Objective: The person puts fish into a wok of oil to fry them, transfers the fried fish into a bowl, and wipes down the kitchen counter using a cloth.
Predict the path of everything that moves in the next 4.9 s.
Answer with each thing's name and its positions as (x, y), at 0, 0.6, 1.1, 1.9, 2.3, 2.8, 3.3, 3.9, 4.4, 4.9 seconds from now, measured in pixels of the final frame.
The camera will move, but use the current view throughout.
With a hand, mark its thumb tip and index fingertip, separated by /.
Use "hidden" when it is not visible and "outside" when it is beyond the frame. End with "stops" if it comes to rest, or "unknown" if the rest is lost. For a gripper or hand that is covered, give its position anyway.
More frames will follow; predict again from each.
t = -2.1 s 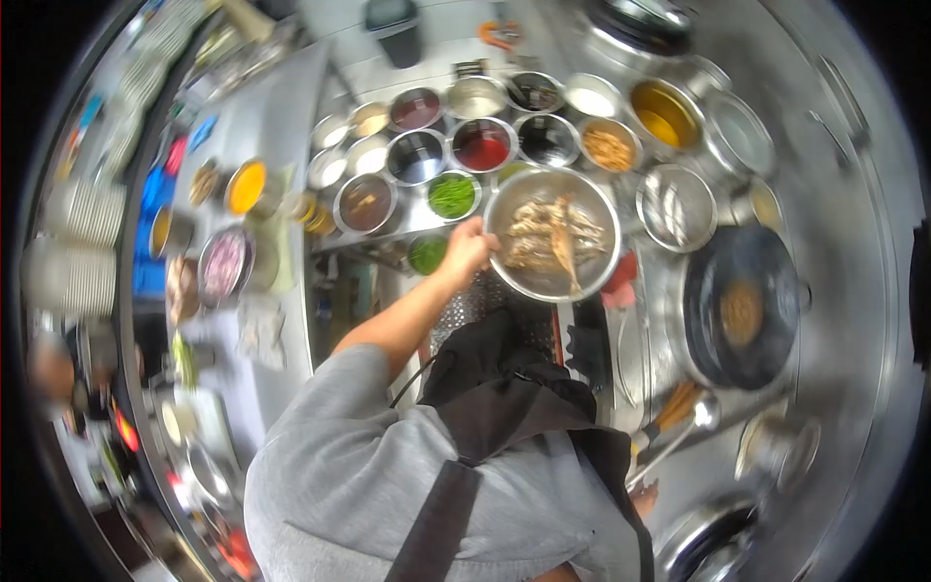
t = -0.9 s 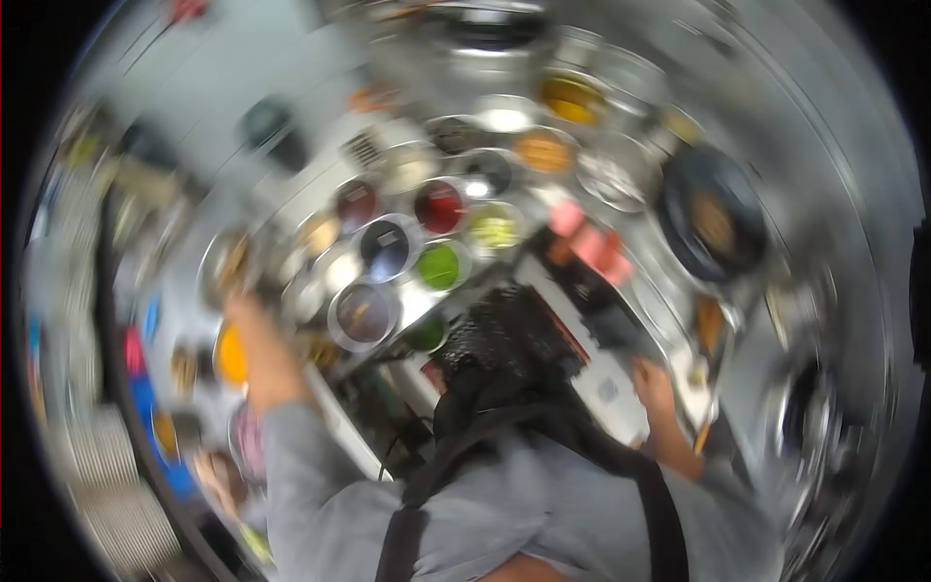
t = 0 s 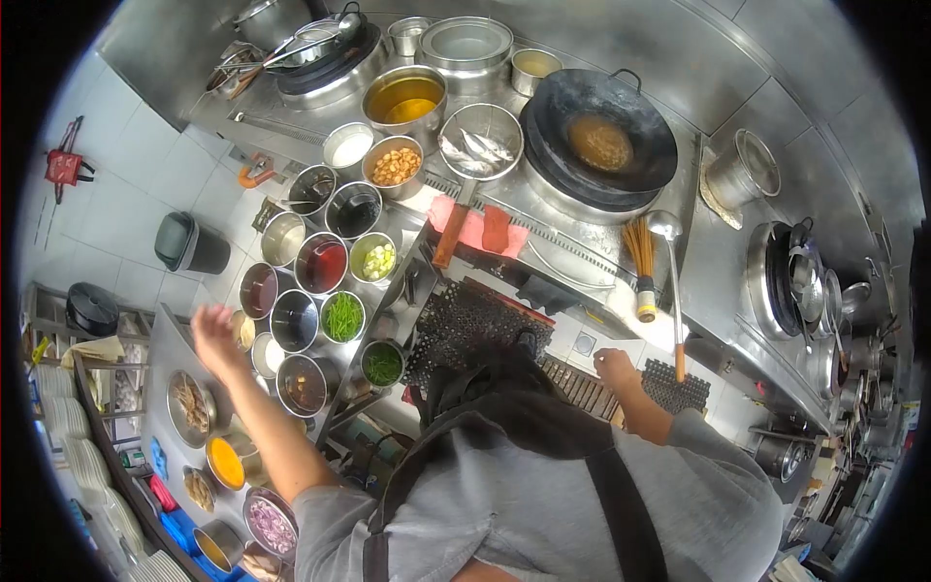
small silver fish: (480, 148) (480, 148) (480, 148) (480, 148) (490, 134) (570, 133) (604, 138) stops
small silver fish: (458, 157) (458, 157) (458, 157) (458, 157) (458, 157) (458, 157) (458, 157) (458, 157) (458, 157) (472, 140)
left hand: (198, 318)/(205, 304) (426, 242)/(422, 239) (454, 171)/(452, 173) (462, 161)/(458, 160) (469, 117)/(463, 115) (572, 114)/(563, 109) (581, 99)/(574, 99) (450, 128)/(445, 131) (480, 161)/(480, 168) (463, 144)/(473, 147)
right hand: (598, 361)/(596, 360) (627, 347)/(625, 347) (617, 363)/(613, 366) (598, 393)/(594, 393) (605, 393)/(602, 392) (613, 395)/(608, 394) (597, 423)/(591, 423) (599, 361)/(598, 359) (589, 424)/(586, 429) (596, 395)/(594, 396)

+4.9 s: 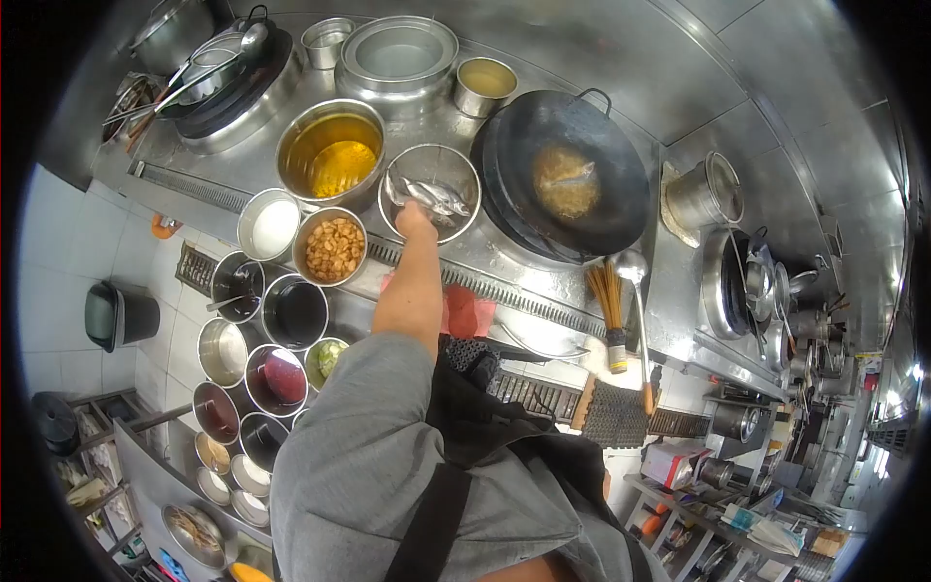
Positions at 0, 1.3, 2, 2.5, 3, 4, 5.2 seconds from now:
small silver fish: (420, 198) (541, 168) (555, 161) (555, 161) (555, 161) (555, 161) hidden
small silver fish: (445, 196) (445, 196) (445, 196) (445, 196) (445, 203) (571, 208) (574, 192)
left hand: (409, 203)/(421, 205) (535, 159)/(532, 166) (400, 159)/(395, 155) (410, 180)/(406, 183) (421, 191)/(416, 182) (581, 209)/(576, 202) (411, 203)/(407, 203)
right hand: (585, 466)/(583, 463) (569, 479)/(563, 479) (577, 441)/(572, 439) (578, 475)/(574, 475) (576, 454)/(572, 452) (579, 487)/(574, 486) (588, 470)/(584, 468)

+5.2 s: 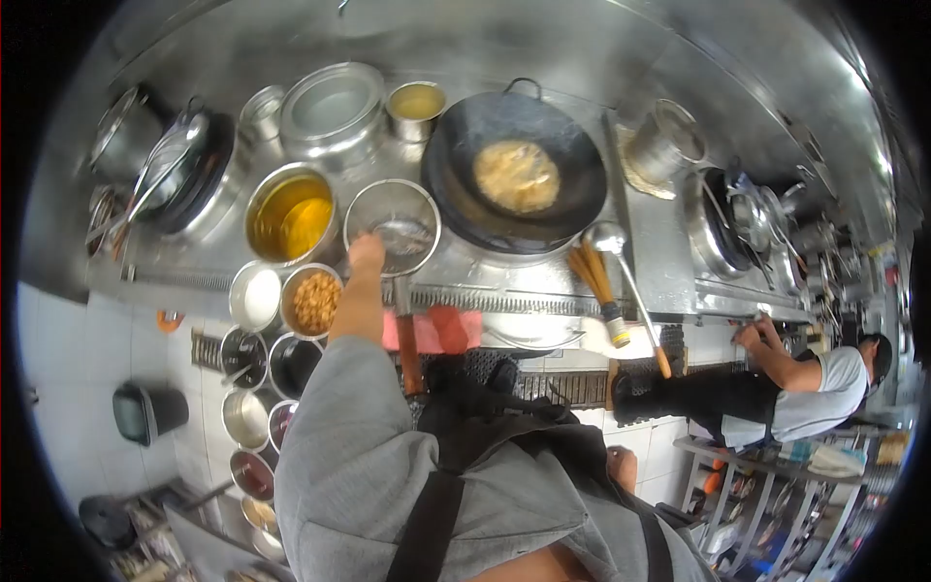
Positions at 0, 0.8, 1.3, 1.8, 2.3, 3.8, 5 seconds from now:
long steel ladle with wooden handle: (636, 295) (636, 295) (636, 295) (636, 295) (636, 295) (581, 232) (591, 186)
small silver fish: (403, 230) (412, 233) (476, 157) (485, 171) stops
left hand: (376, 241)/(374, 242) (384, 238)/(375, 224) (477, 152)/(469, 145) (481, 177)/(467, 174) (421, 303)/(407, 299) (435, 438)/(428, 448) (424, 448)/(421, 458)
right hand: (613, 449)/(609, 448) (597, 428)/(593, 426) (604, 462)/(600, 461) (604, 473)/(599, 475) (618, 396)/(615, 398) (636, 305)/(631, 295) (622, 244)/(623, 236)

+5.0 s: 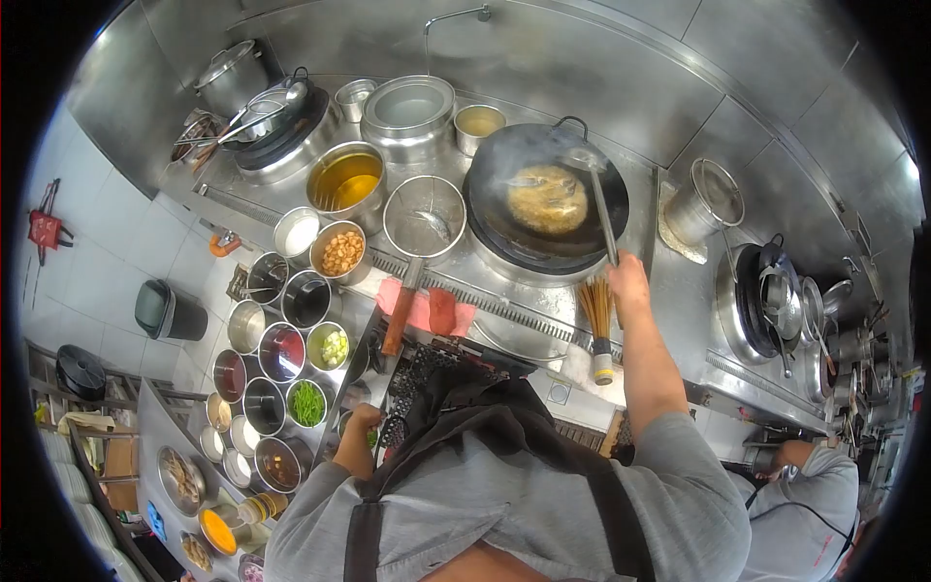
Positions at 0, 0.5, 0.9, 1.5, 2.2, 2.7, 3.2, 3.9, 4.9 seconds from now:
long steel ladle with wooden handle: (602, 215) (591, 229) (593, 216) (555, 210) (637, 294) (636, 326) (629, 338) stops
small silver fish: (435, 223) (435, 223) (435, 223) (435, 223) (435, 223) (435, 223) (435, 223) (432, 232) (545, 227)
left hand: (385, 415)/(378, 423) (381, 420)/(376, 428) (383, 412)/(377, 417) (387, 406)/(379, 413) (385, 380)/(374, 385) (380, 330)/(375, 335) (413, 210)/(413, 211) (415, 209)/(413, 209) (550, 203)/(545, 201)
right hand: (611, 266)/(616, 260) (592, 269)/(593, 271) (599, 264)/(604, 258) (583, 256)/(584, 245) (617, 328)/(618, 331) (629, 379)/(638, 365) (592, 469)/(600, 462) (578, 476)/(583, 471) (581, 504)/(584, 500)

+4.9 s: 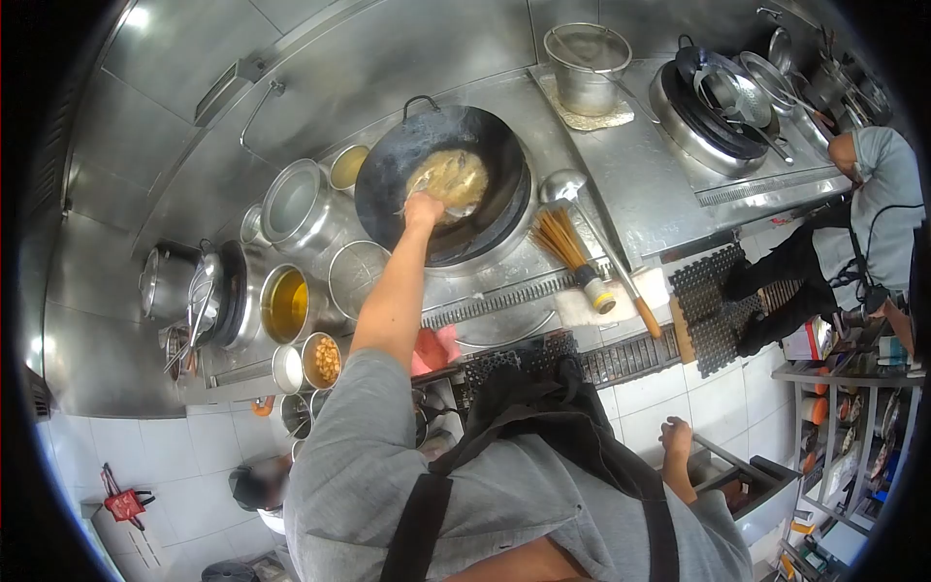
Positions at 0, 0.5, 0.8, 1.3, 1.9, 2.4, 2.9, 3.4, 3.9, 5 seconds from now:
long steel ladle with wooden handle: (608, 250) (608, 250) (609, 254) (618, 207) (319, 183) (274, 239) (297, 204) (316, 202) (299, 206) (590, 161)
left hand: (433, 198)/(430, 198) (431, 204)/(423, 203) (397, 281)/(390, 276) (379, 373)/(376, 366) (252, 334)/(253, 329) (263, 287)/(266, 287) (267, 310)/(271, 312) (243, 327)/(239, 325) (256, 367)/(248, 355) (432, 439)/(421, 425)
right hand: (666, 426)/(669, 419) (683, 413)/(686, 407) (656, 322)/(661, 306) (634, 280)/(638, 277) (306, 230)/(307, 218) (239, 278)/(246, 276) (280, 255)/(279, 242) (280, 243)/(286, 239) (271, 218)/(275, 218) (608, 200)/(611, 197)

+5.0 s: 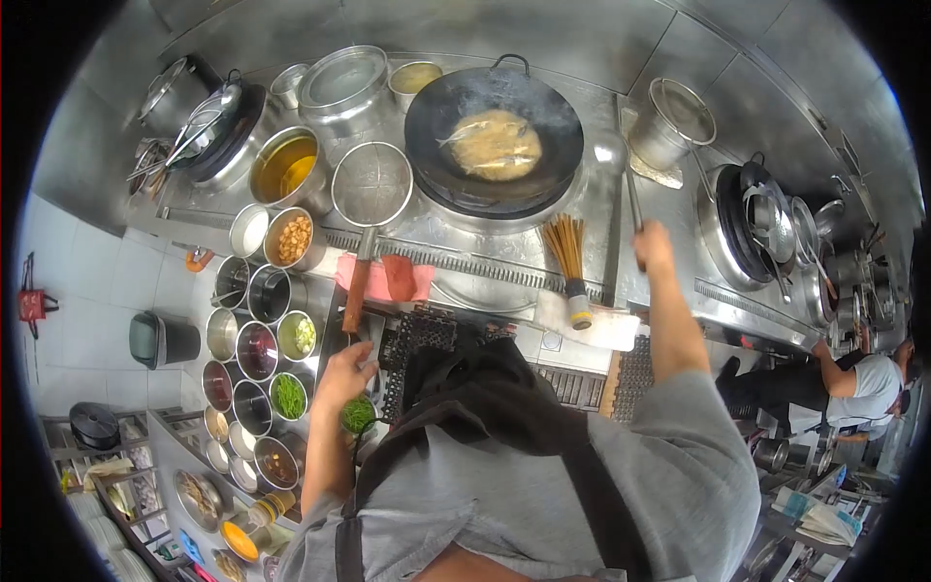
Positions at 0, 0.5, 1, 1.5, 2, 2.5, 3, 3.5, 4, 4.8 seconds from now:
long steel ladle with wooden handle: (633, 198) (548, 322) hidden hidden hidden hidden hidden hidden hidden hidden
golden fried fish: (201, 496) (201, 496) (201, 496) (201, 496) (201, 496) (201, 496) (201, 496) (193, 487) (193, 489) (176, 525)
left hand: (373, 366)/(368, 346) (373, 442)/(370, 429) (409, 486)/(416, 480) (429, 470)/(427, 472) (417, 469)/(415, 472) (264, 570)/(260, 563) (187, 544)/(182, 541) (178, 488)/(177, 485) (178, 487)/(176, 483) (162, 535)/(163, 536)
right hand: (638, 237)/(641, 236) (533, 323)/(532, 312) outside outside (300, 568)/(290, 578) (297, 428)/(293, 421) (325, 393)/(325, 387) (323, 400)/(323, 394) (331, 404)/(329, 397) (360, 387)/(357, 382)

